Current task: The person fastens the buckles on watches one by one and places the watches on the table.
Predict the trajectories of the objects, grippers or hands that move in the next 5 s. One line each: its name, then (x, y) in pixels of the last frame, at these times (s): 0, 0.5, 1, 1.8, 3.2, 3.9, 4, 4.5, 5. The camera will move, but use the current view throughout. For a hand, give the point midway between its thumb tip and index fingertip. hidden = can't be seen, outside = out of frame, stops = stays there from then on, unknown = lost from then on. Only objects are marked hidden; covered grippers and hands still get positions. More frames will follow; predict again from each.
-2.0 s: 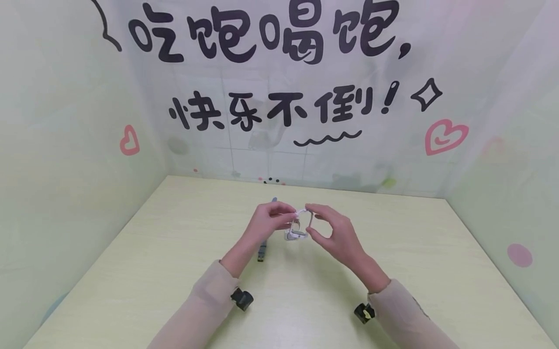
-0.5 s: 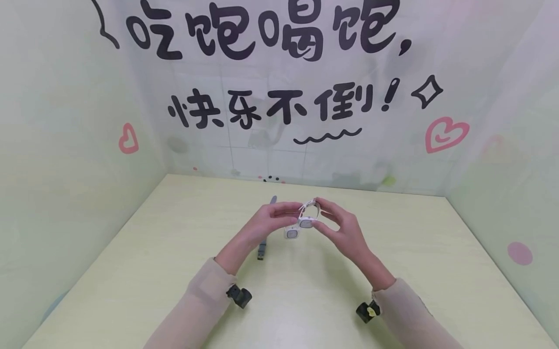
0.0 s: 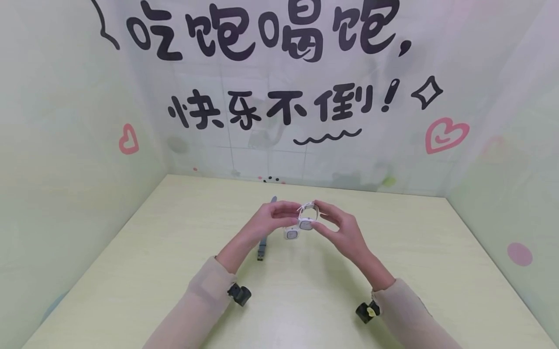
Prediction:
white watch: (307, 218) (308, 217) (310, 216) (310, 220) (311, 231) stops
left hand: (292, 213) (294, 211) (296, 210) (297, 217) (299, 228) (300, 231) (300, 231) (298, 227) (292, 219)
right hand: (305, 212) (306, 212) (307, 210) (308, 216) (308, 227) unknown

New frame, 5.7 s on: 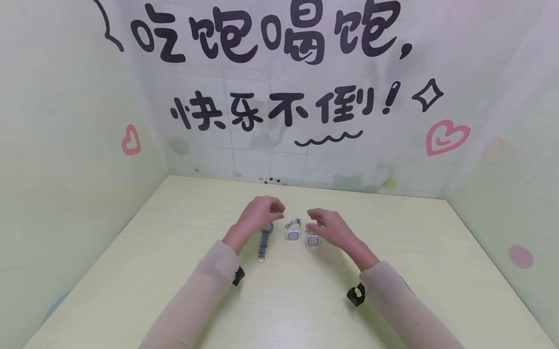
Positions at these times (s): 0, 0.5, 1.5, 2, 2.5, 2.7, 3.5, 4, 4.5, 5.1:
blue-gray watch: (267, 229) (267, 229) (268, 224) (266, 227) (253, 223) (264, 223) hidden (293, 214) (295, 214) (290, 213)
left hand: (276, 213) (268, 209) (262, 220) (261, 220) (265, 213) (272, 214) (278, 216) (278, 217) (286, 221) (278, 208)
right hand: (299, 218) (284, 219) (256, 253) (259, 258) (261, 225) (271, 202) (279, 194) (287, 188) (289, 187) (292, 191)

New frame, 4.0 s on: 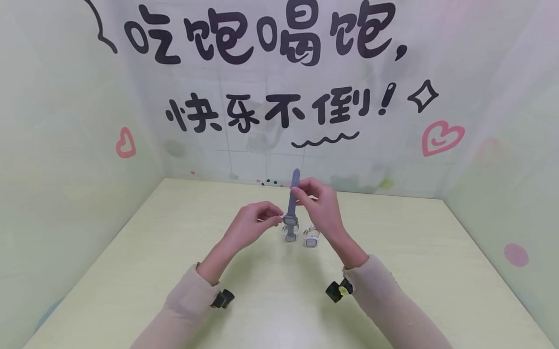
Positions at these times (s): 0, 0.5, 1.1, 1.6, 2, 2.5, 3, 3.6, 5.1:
left hand: (275, 218) (284, 222) (275, 210) (262, 203) (257, 199) (253, 195) (256, 194) (271, 198) (283, 202)
right hand: (285, 189) (286, 188) (289, 192) (294, 196) (297, 198) (300, 201) (300, 202) (295, 206) (290, 213)

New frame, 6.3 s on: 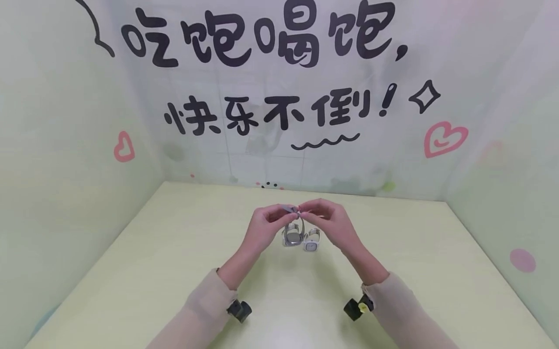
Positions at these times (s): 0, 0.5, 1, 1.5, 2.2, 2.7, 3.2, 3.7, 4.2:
left hand: (289, 213) (292, 217) (294, 224) (295, 227) (288, 221) stops

